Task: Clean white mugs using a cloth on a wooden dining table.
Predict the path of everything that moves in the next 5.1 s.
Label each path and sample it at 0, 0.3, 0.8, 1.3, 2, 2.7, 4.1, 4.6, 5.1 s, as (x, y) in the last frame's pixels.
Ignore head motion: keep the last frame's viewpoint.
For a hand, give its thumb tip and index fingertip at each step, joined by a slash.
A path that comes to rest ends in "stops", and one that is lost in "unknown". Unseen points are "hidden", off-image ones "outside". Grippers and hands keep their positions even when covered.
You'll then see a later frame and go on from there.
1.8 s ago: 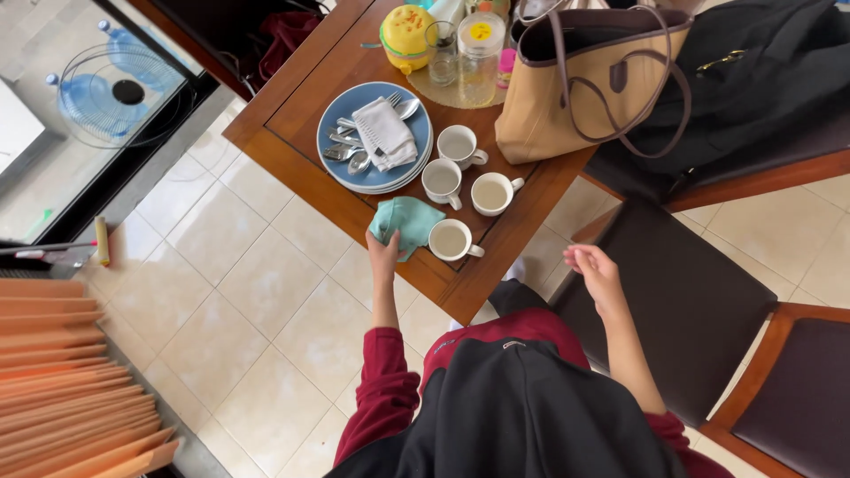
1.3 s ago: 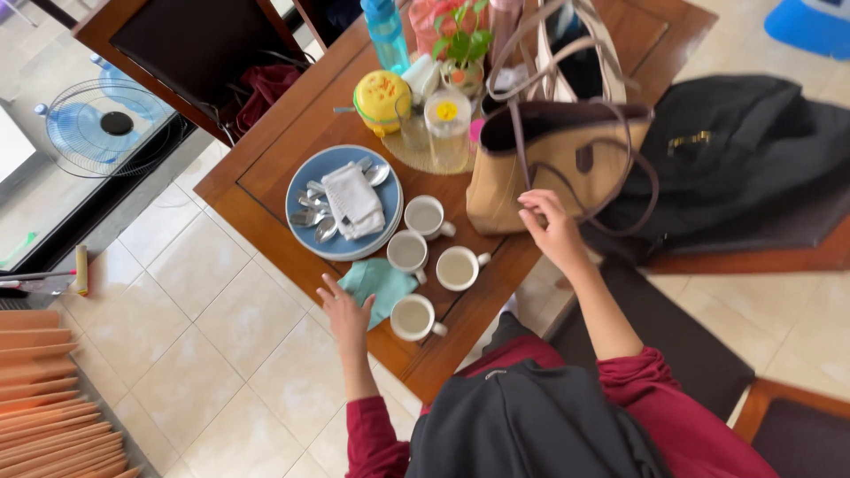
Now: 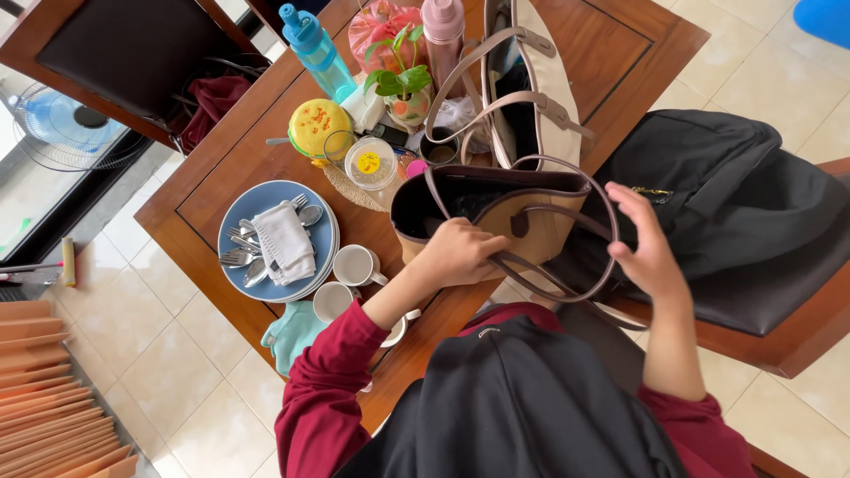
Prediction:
tan tote bag with dark handles: (494, 216) (496, 220) (489, 226) (493, 213) (489, 216) (477, 229) outside outside outside
left hand: (497, 268)/(504, 248) (487, 265)/(507, 249) (484, 267)/(500, 248) (461, 197)/(420, 132) (442, 231)/(417, 221) (440, 224)/(432, 211) (530, 394)/(543, 383) (618, 471)/(629, 465) (681, 435)/(698, 436)
right hand: (601, 239)/(614, 188) (589, 339)/(553, 236) (642, 349)/(586, 288) (536, 113)/(547, 87) (498, 178)/(489, 158) (509, 242)/(503, 213) (596, 451)/(616, 453) outside outside

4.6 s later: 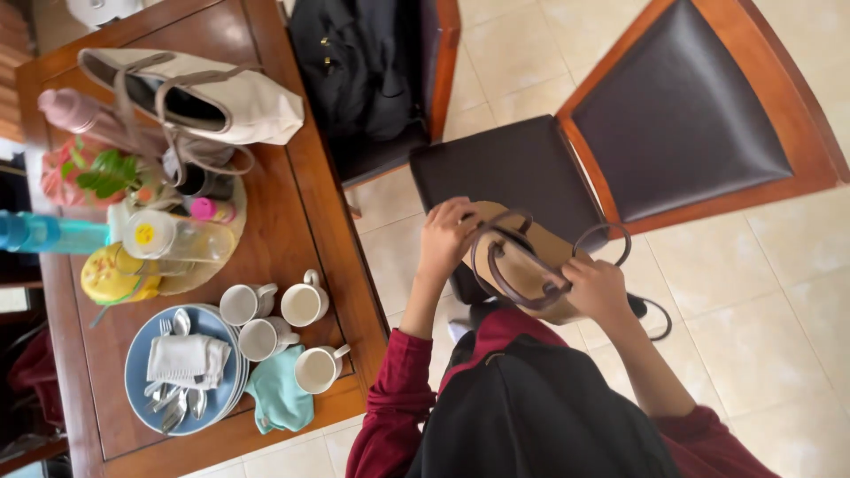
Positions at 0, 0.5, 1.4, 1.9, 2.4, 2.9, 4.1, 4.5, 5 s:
tan tote bag with dark handles: (523, 262) (556, 177) (550, 156) stops
cream tote bag with taupe handles: (199, 97) (199, 97) (199, 97) (199, 97) (126, 83) (157, 112) (447, 183) (488, 173) (491, 177)
left hand: (481, 228)/(477, 217) (503, 159)/(509, 146) (441, 228)/(433, 223) (368, 220)/(362, 214) (273, 221)/(271, 215) (205, 189)/(201, 182) (440, 181)/(435, 162) (513, 198)/(484, 180) (525, 208)/(515, 193)
right hand: (546, 276)/(572, 278) (584, 187)/(586, 184) (533, 139)/(570, 82) (421, 223)/(411, 196) (201, 133)/(194, 120) (257, 135)/(271, 132) (484, 258)/(483, 250) (512, 238)/(521, 215) (524, 225)/(527, 209)

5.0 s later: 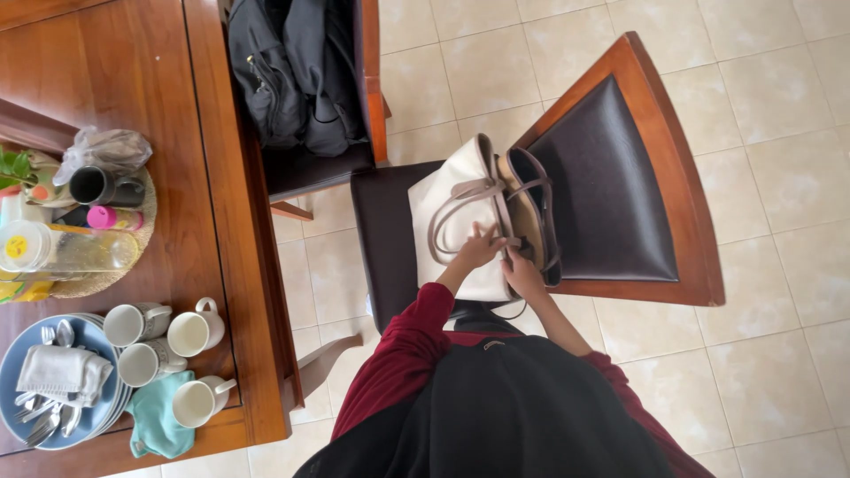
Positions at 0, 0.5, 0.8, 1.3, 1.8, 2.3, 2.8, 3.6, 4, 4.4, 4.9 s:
cream tote bag with taupe handles: (461, 219) (445, 203) (441, 321) stops
wooden chair with dark padding: (564, 206) (564, 206) (564, 206) (564, 206) (564, 206) (564, 206) (595, 393) (560, 401) (539, 418) (476, 418) (444, 399)
left hand: (505, 243)/(499, 225) (480, 238)/(469, 219) (480, 259)/(471, 243) (612, 251)/(603, 230) (577, 225)/(560, 216) (666, 327)/(627, 306) (685, 404)/(634, 400) (661, 424)/(622, 426) (612, 426)/(581, 432) (571, 413)/(536, 426) (551, 412)/(517, 413)
right hand: (501, 262)/(507, 244) (651, 199)/(664, 179) (667, 185)/(663, 166) (612, 172)/(609, 168) (590, 219)/(577, 220) (584, 187)/(573, 187) (660, 297)/(618, 285) (620, 268)/(607, 280) (597, 276)/(575, 296) (559, 341)/(530, 324) (540, 329)/(516, 315)

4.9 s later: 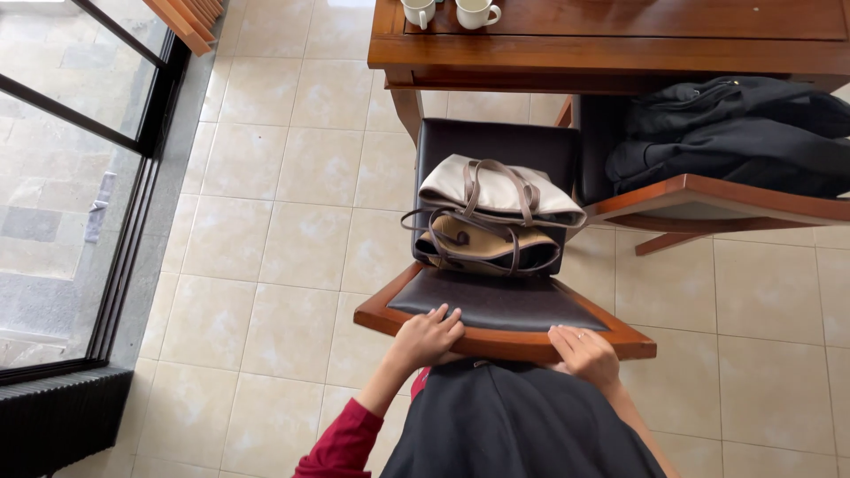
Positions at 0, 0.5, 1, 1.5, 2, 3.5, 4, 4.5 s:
cream tote bag with taupe handles: (499, 191) (499, 191) (499, 191) (499, 191) (499, 191) (497, 180) (516, 179) (513, 176)
wooden chair with dark padding: (491, 281) (482, 265) (487, 276) (496, 260) (507, 257) (482, 278) (499, 279) (496, 278)
left hand: (460, 355)/(455, 325) (466, 331)/(452, 305) (467, 328)/(450, 307) (453, 310)/(421, 285) (417, 288)/(414, 302) (412, 301)/(409, 322) stops
right hand: (543, 356)/(555, 332) (533, 317)/(547, 297) (526, 319)/(543, 300) (538, 319)/(550, 289) (555, 317)/(586, 283) (479, 215)/(478, 186) (508, 197)/(493, 190) (490, 217)/(496, 191)

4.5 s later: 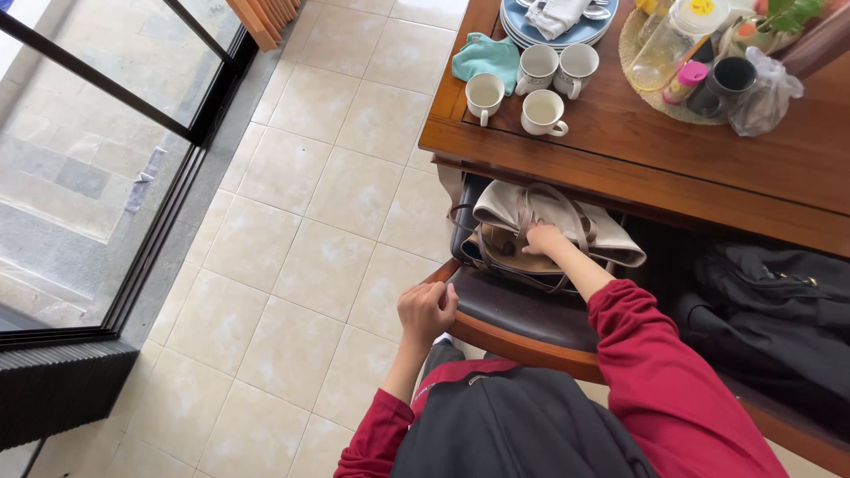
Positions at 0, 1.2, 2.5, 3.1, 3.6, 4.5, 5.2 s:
teal cloth: (485, 58) (485, 58) (485, 58) (528, 8) (560, 37) outside outside
cream tote bag with taupe handles: (555, 222) (627, 153) stops
wooden chair with dark padding: (525, 305) (593, 254) stops
white cloth: (558, 13) (558, 13) (558, 13) (558, 13) (558, 13) outside outside
left hand: (450, 283)/(440, 305) (292, 181)/(294, 184) outside outside outside outside outside
right hand: (523, 253)/(535, 230) (417, 183)/(421, 176) outside outside (561, 16)/(577, 22) outside outside

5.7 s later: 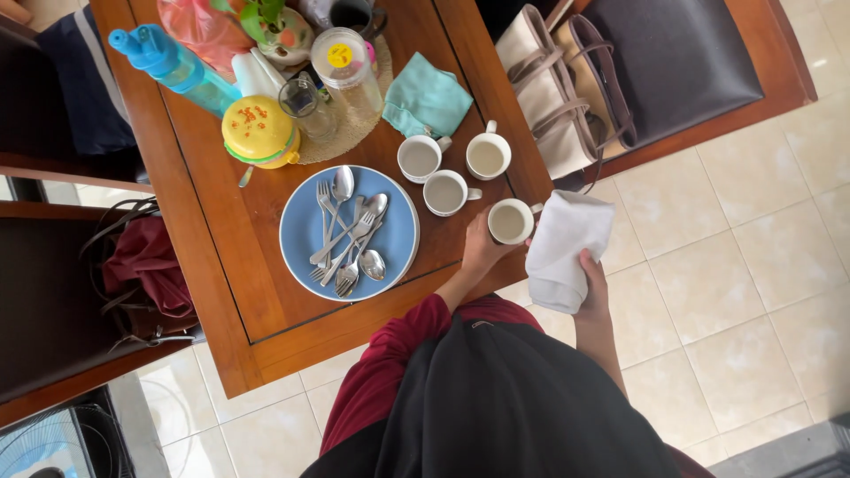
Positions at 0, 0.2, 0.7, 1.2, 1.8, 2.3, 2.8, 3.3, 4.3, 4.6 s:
white cloth: (567, 248) (601, 242) (477, 240) (420, 279) (397, 297) (400, 291) (419, 295) (394, 292) (421, 264) (391, 257)
white mug: (510, 222) (506, 230) (420, 243) (385, 266) (368, 263) (373, 265) (376, 270) (362, 260) (333, 251) (369, 254)
left hand: (525, 241)/(497, 203) (516, 256)/(497, 212) (395, 261)/(413, 218) (379, 262)/(375, 239) (357, 260)/(363, 237) (362, 257)/(368, 239) (384, 265)/(369, 239) (341, 258)/(351, 224) (326, 253)/(320, 235) (368, 245)/(369, 230)
right hand: (589, 252)/(563, 228) (599, 250)/(599, 227) (475, 251)/(479, 226) (438, 280)/(407, 261) (404, 308)/(401, 248) (431, 317)/(401, 265) (418, 287)/(402, 263) (405, 293)/(382, 274) (462, 253)/(439, 245) (421, 276)/(394, 245)

